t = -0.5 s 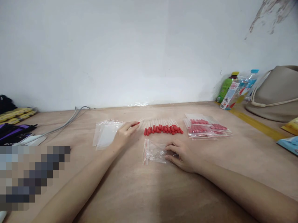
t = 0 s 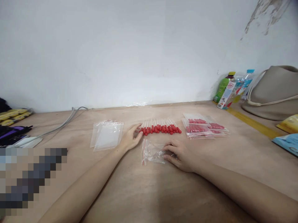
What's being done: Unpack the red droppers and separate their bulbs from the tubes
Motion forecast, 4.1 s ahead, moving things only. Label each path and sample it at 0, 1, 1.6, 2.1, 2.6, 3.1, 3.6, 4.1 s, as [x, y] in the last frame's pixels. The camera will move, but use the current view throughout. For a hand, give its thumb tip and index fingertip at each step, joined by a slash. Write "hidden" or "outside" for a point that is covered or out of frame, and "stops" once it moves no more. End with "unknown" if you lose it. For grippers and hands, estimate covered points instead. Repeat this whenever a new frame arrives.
clear zip bag: [157, 153] [159, 155] [160, 157] [119, 124] [94, 148] [99, 143] stops
clear zip bag: hidden hidden [200, 126] [199, 123] [196, 132] [173, 155] [166, 153] [166, 152]
left hand: [142, 132]/[143, 124] [146, 163]/[152, 147] [146, 157]/[148, 139] [117, 129]/[114, 124] [100, 133]/[105, 134] [143, 143]/[143, 141] [155, 145]/[150, 141] [156, 144]/[151, 139]
right hand: [166, 157]/[162, 152] [169, 162]/[161, 146] [195, 124]/[191, 122] [204, 117]/[204, 120] [188, 136]/[198, 143] [161, 157]/[165, 161] [152, 152]/[155, 155] [150, 149]/[155, 157]

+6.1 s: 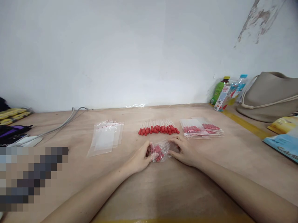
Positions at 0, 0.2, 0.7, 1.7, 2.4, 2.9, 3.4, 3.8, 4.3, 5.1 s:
bunch of red-bulb droppers: [158, 149] [158, 149] [156, 149] [139, 144] [131, 127] [136, 131] stops
bunch of red-bulb droppers: [159, 157] [159, 157] [159, 157] [159, 157] [159, 157] [159, 157] [159, 157] [159, 157] [159, 157] [154, 153]
left hand: [157, 153]/[155, 151] [156, 152]/[158, 150] [154, 151]/[156, 151] [136, 147]/[143, 143] [131, 129]/[132, 126] [133, 131]/[133, 127] [138, 127]/[136, 122] [134, 128]/[134, 126] [149, 157]/[152, 153] [156, 157]/[155, 154]

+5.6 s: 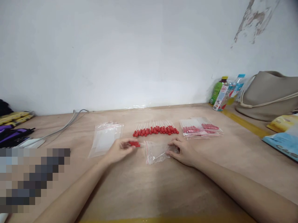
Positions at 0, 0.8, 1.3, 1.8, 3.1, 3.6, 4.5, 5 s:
clear zip bag: [159, 152] [159, 150] [159, 150] [156, 153] [96, 147] stops
bunch of red-bulb droppers: [136, 144] [145, 128] [144, 131] [144, 131] hidden hidden hidden hidden
left hand: [135, 147]/[138, 142] [143, 130]/[148, 128] [144, 143]/[146, 139] [145, 155]/[142, 140] [149, 149]/[148, 146] [151, 154]/[144, 144] [153, 156]/[151, 146] [152, 152]/[147, 146]
right hand: [168, 153]/[169, 147] [168, 153]/[169, 147] [168, 153]/[167, 146] [173, 147]/[170, 142] [153, 161]/[148, 163] [155, 157]/[151, 151] [153, 152]/[150, 155] [155, 151]/[153, 154]

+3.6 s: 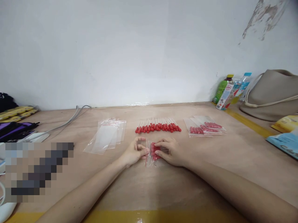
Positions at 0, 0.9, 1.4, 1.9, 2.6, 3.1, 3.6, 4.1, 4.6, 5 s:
bunch of red-bulb droppers: hidden hidden hidden [156, 152] [157, 150] [156, 149] [147, 143] [142, 141] [141, 141] [116, 128]
left hand: [153, 150]/[146, 141] [156, 152]/[153, 142] [154, 148]/[149, 143] [147, 146]/[153, 144] [153, 149]/[156, 145] [155, 153]/[157, 146] [148, 146]/[148, 140] [140, 143]/[139, 136] [144, 143]/[141, 140] [116, 126]/[114, 124]
right hand: [157, 153]/[153, 147] [155, 148]/[152, 151] [157, 147]/[155, 150] [160, 149]/[159, 142] [170, 149]/[168, 145] stops

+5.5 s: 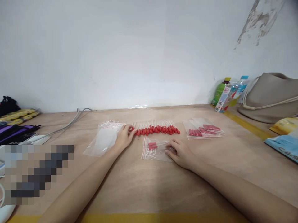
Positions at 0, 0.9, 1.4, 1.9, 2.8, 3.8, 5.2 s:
bunch of red-bulb droppers: [154, 146] [154, 146] [154, 146] [154, 146] [152, 148] [137, 142] [139, 127]
left hand: [134, 130]/[134, 129] [145, 147]/[147, 146] [149, 147]/[148, 149] [153, 153]/[145, 145] [151, 151]/[153, 144] [135, 144]/[136, 140] [142, 127]/[140, 126]
right hand: [168, 151]/[167, 150] [169, 151]/[167, 149] [169, 151]/[164, 144] [168, 152]/[163, 145] [167, 152]/[162, 145] [167, 153]/[163, 146] [168, 153]/[163, 147]

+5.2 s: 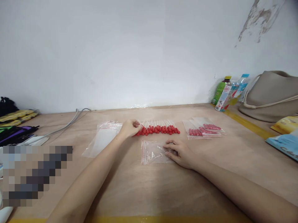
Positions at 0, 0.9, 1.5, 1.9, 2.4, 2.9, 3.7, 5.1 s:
clear zip bag: [157, 153] [157, 153] [157, 153] [157, 153] [157, 153] [157, 154] [93, 144] [96, 146]
clear zip bag: hidden hidden hidden [211, 128] [211, 128] [211, 128] [210, 128] [167, 156]
left hand: [141, 128]/[140, 127] [144, 122]/[139, 125] [140, 123]/[139, 124] [143, 125]/[140, 126] [148, 121]/[143, 123] [146, 158]/[144, 140] [102, 130]/[109, 128] [157, 145]/[157, 152]
right hand: [168, 153]/[163, 148] [167, 153]/[163, 148] [167, 154]/[163, 148] [167, 153]/[163, 148] [167, 153]/[163, 148] [166, 156]/[162, 148] [211, 131]/[205, 124] [150, 153]/[156, 158]

